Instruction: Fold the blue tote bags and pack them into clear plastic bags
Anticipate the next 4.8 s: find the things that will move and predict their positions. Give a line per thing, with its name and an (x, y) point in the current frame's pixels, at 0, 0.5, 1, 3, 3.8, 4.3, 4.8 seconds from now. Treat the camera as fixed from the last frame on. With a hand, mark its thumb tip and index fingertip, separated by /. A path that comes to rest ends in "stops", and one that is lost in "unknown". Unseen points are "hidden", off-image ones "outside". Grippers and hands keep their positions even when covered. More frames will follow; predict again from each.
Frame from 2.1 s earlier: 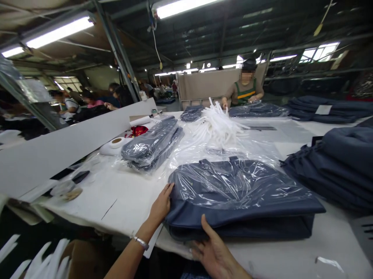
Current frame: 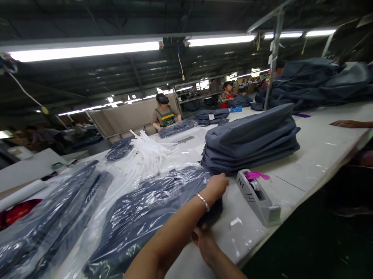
blue tote bag: (157, 221) (163, 217) (169, 212) (165, 214) (166, 213) (166, 221) (163, 219)
clear plastic bag: (156, 215) (171, 227) (174, 226) (168, 229) (169, 223) (170, 245) (165, 239)
left hand: (228, 185)/(227, 187) outside/(292, 278) (152, 254)/(150, 233) outside (164, 270)/(169, 268) outside (142, 272)/(144, 247)

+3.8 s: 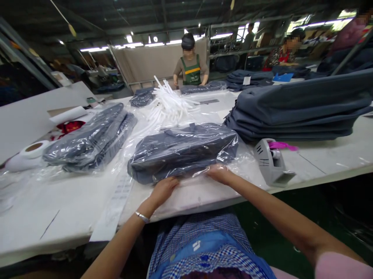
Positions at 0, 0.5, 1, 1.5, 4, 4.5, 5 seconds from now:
blue tote bag: (184, 153) (183, 158) (181, 155) (183, 153) (192, 156) stops
clear plastic bag: (185, 160) (185, 172) (182, 167) (184, 168) (165, 172) stops
left hand: (178, 185)/(180, 186) (184, 213)/(186, 216) (164, 180)/(167, 166) (161, 161)/(159, 155) outside outside (38, 195)/(58, 176)
right hand: (210, 175)/(207, 177) (226, 201)/(215, 200) (244, 168)/(234, 164) (225, 142)/(222, 134) unknown

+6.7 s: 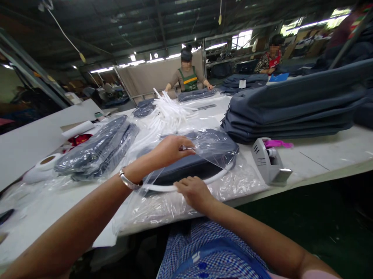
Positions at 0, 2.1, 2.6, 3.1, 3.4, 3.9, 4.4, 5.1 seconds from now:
blue tote bag: (189, 159) (182, 157) (183, 156) (186, 156) (184, 156) (183, 157) stops
left hand: (195, 153)/(195, 151) (200, 188)/(203, 188) (204, 202)/(206, 192) (162, 176)/(164, 166) (161, 181)/(157, 169) (157, 186)/(152, 174) (155, 187)/(154, 174) (151, 190)/(161, 178)

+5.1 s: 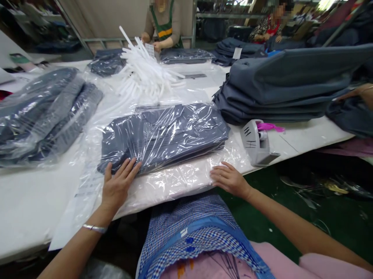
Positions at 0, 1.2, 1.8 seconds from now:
blue tote bag: (165, 138) (169, 137) (177, 136)
clear plastic bag: (167, 153) (168, 141) (173, 143)
left hand: (128, 177)/(140, 162) (130, 176)/(141, 162) (124, 201)/(130, 192)
right hand: (215, 184)/(210, 178) (203, 140)/(204, 141) (202, 140)/(205, 141)

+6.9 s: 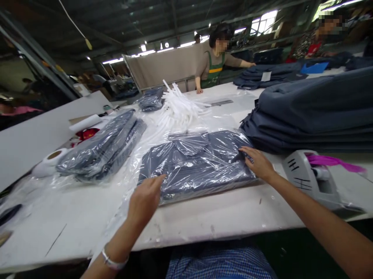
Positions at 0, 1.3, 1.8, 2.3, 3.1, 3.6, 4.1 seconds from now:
blue tote bag: (198, 165) (181, 166) stops
clear plastic bag: (198, 167) (179, 169) stops
piece of clear tape: hidden hidden (347, 188) (340, 218) (250, 164) (241, 159) (239, 156)
left hand: (160, 185)/(168, 176) (181, 187)/(184, 176) (178, 188)/(185, 181) (174, 188)/(183, 184) (182, 192)/(185, 180) stops
right hand: (246, 158)/(239, 150) (335, 191)/(330, 192) (366, 195)/(355, 192) (352, 228)/(349, 229) (252, 171)/(256, 171) (244, 164)/(248, 161) (240, 160)/(244, 156)

